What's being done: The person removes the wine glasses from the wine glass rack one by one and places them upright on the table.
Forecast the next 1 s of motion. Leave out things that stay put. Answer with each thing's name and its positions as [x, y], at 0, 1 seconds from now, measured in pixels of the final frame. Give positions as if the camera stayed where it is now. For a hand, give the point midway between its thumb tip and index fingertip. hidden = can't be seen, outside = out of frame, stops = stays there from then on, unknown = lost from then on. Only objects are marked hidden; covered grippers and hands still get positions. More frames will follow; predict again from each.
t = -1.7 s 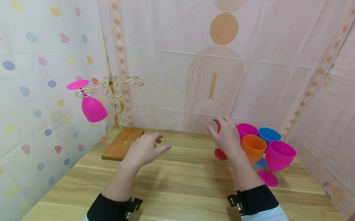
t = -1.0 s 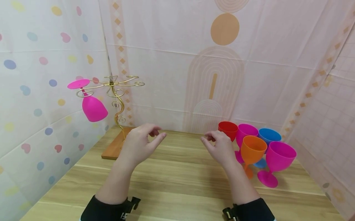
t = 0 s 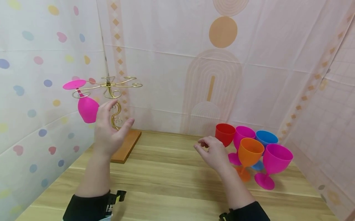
left hand: [119, 109] [108, 105]

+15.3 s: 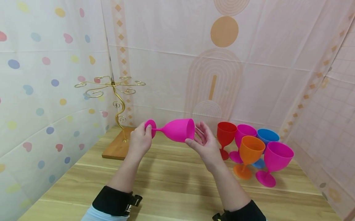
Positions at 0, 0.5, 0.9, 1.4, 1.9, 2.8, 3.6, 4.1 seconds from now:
pink plastic wine glass: [174, 130] [176, 129] [179, 131] [181, 131] [192, 126] [208, 129] [214, 141] [217, 145]
left hand: [143, 127] [146, 128] [149, 130] [153, 129] [156, 124] [163, 134] [162, 141] [163, 146]
right hand: [185, 129] [183, 130] [183, 129] [185, 129] [195, 124] [205, 124] [207, 133] [210, 135]

